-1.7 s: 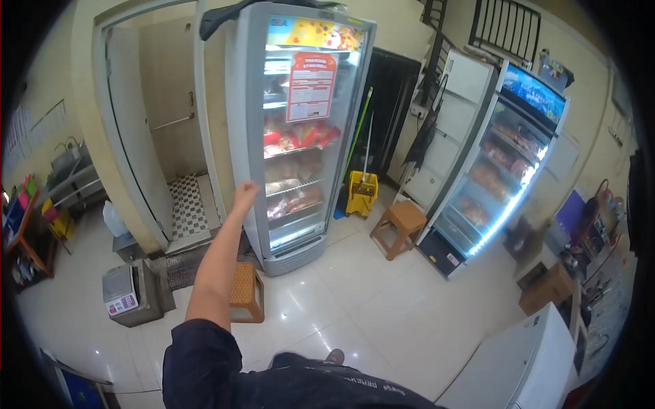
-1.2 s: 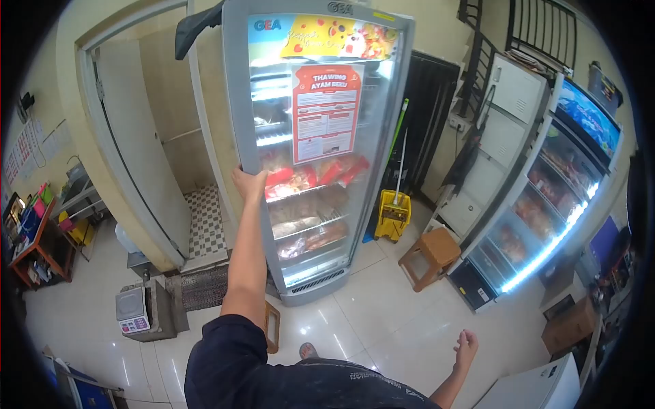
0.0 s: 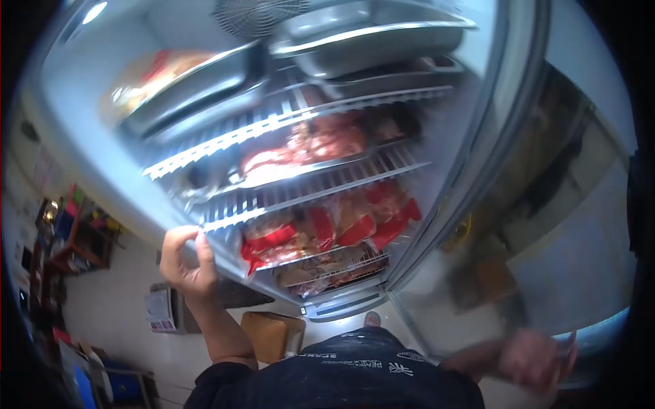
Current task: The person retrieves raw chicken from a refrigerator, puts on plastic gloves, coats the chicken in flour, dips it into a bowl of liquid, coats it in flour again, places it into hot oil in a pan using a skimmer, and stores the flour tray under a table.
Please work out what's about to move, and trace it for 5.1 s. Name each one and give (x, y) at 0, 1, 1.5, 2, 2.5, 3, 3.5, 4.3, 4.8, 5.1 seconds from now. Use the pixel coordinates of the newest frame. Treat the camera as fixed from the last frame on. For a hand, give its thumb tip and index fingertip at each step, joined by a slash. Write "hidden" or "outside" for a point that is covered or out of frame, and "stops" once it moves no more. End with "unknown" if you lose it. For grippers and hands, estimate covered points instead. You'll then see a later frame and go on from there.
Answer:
glass refrigerator door with red poster: (522, 235) (388, 302) stops
clear plastic bag of chicken: (200, 179) (177, 190) (193, 181) (211, 173) (204, 173) (200, 173) (194, 179) (177, 185) (180, 183) (191, 180)
left hand: (198, 235)/(195, 231) (211, 226)/(202, 213) (213, 270)/(208, 260) (210, 282)/(205, 272) (218, 291)/(209, 277) (222, 306)/(214, 291) (245, 308)/(239, 293) (241, 301)/(235, 285) (247, 302)/(242, 285) (251, 306)/(246, 289)
right hand: (537, 363)/(571, 349) (213, 200)/(203, 186) (212, 155)/(216, 154) (223, 158)/(237, 153) (217, 165)/(231, 163) (198, 160)/(210, 160) (200, 169)/(212, 167) (199, 184)/(202, 178) (195, 181)/(199, 171) (194, 173)/(204, 170)

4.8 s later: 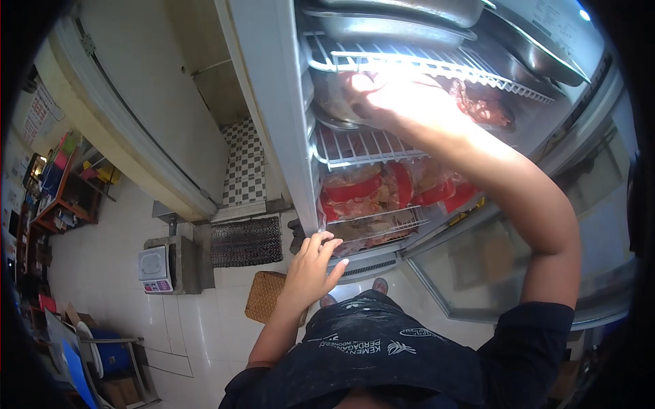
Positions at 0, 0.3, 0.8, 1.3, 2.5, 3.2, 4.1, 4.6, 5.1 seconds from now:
glass refrigerator door with red poster: (507, 251) (507, 251) (507, 251) (507, 251) (507, 251) (507, 251) (507, 251) (507, 251) (574, 255)
left hand: (346, 264)/(339, 242) (352, 268)/(345, 247) (342, 273)/(333, 253) (339, 279)/(329, 259) (357, 279)/(349, 259) (356, 286)/(348, 266) (362, 285)/(355, 265) (430, 317)/(433, 300) (559, 342)/(557, 337)
right hand: (366, 101)/(359, 92) (347, 93)/(349, 93) (336, 85)/(340, 85) (340, 77)/(344, 76) (349, 73)/(355, 72) (358, 91)/(365, 89) (464, 175)/(465, 168) unknown

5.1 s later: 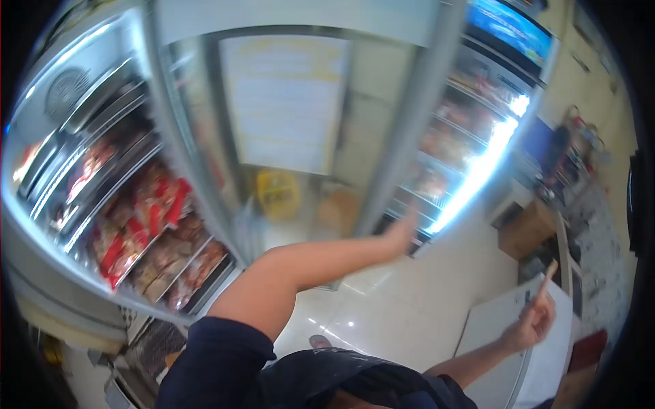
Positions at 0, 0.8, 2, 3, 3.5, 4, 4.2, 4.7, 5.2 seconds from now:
glass refrigerator door with red poster: (302, 153) (273, 391) hidden hidden hidden hidden hidden hidden hidden
raw chicken wing: (545, 286) (383, 353) hidden hidden hidden hidden hidden hidden hidden
left hand: (408, 231)/(409, 226) outside unknown
right hand: (533, 302)/(540, 300) outside unknown

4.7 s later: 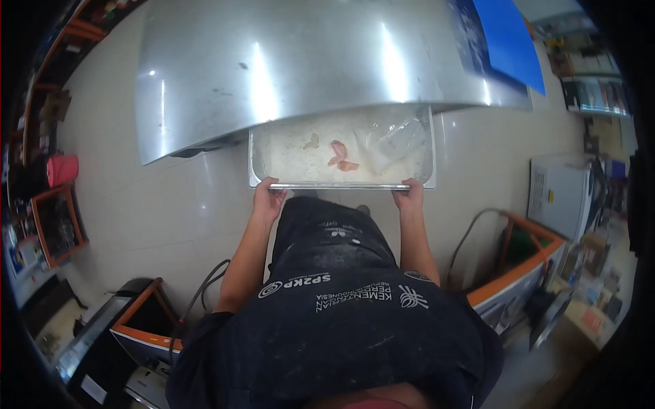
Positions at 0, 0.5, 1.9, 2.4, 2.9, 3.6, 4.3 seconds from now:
raw chicken wing: (341, 156) (425, 216) (363, 79) (363, 79) (363, 79) hidden hidden
steel tray of flour: (342, 145) (437, 201) (385, 47) stops
flour-dusted clear plastic bag: (394, 141) (493, 223) (373, 0) outside hidden hidden hidden
left hand: (276, 178)/(276, 177) (353, 227)/(356, 221) (336, 33)/(327, 45) (349, 41)/(328, 38) (522, 87)/(520, 85) (544, 201)/(542, 190) (591, 232)/(591, 233)
right hand: (404, 181)/(403, 168) (468, 279)/(473, 264) (404, 9)/(405, 7) (434, 19)/(434, 7) (535, 192)/(540, 192) (548, 248)/(548, 247) (574, 227)/(573, 227)

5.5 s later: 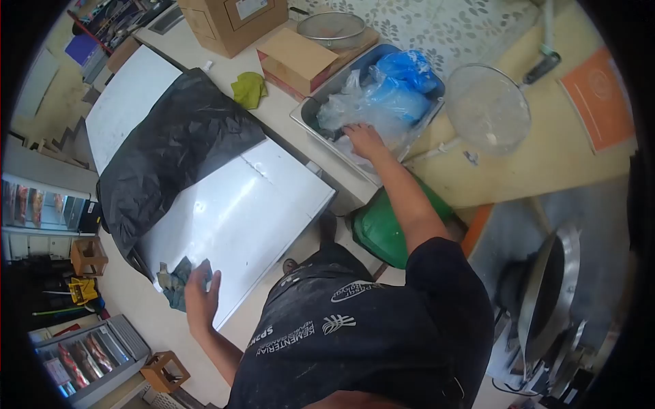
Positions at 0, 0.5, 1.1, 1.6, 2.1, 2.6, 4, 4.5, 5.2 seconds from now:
clear plastic glove: (366, 133) (371, 121) (377, 133) (386, 199) (372, 368) outside outside outside outside
left hand: (219, 274)/(209, 266) (288, 154)/(281, 142) (367, 125)/(370, 123) (308, 167)/(313, 155) (347, 384)/(350, 377) outside outside outside outside
right hand: (352, 135)/(350, 131) (384, 105)/(384, 105) (374, 134)/(387, 137) (405, 236)/(402, 237) (364, 379)/(362, 381) outside outside outside outside

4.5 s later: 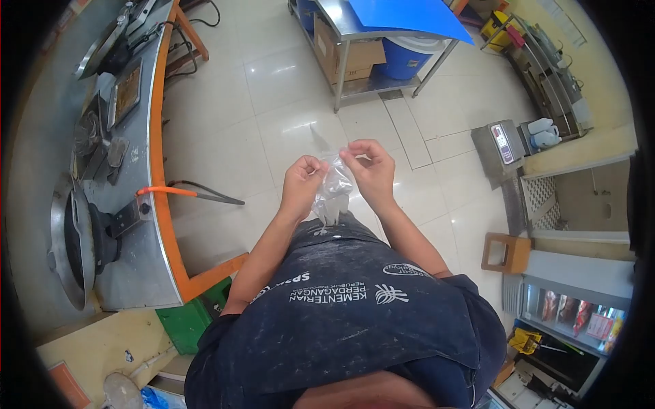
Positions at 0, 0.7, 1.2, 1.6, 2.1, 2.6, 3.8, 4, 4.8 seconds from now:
clear plastic glove: (333, 186) (301, 183) (284, 177) (258, 173) (254, 79) (234, 4) outside outside outside
left hand: (326, 167)/(323, 163) (303, 171)/(303, 163) (287, 173)/(286, 166) (248, 152)/(253, 154) (250, 73)/(243, 77) (231, 1)/(229, 2) outside outside outside
right hand: (342, 156)/(350, 146) (313, 164)/(315, 155) (298, 161)/(302, 152) (261, 142)/(268, 133) (263, 65)/(264, 61) (237, 1)/(234, 1) outside outside outside

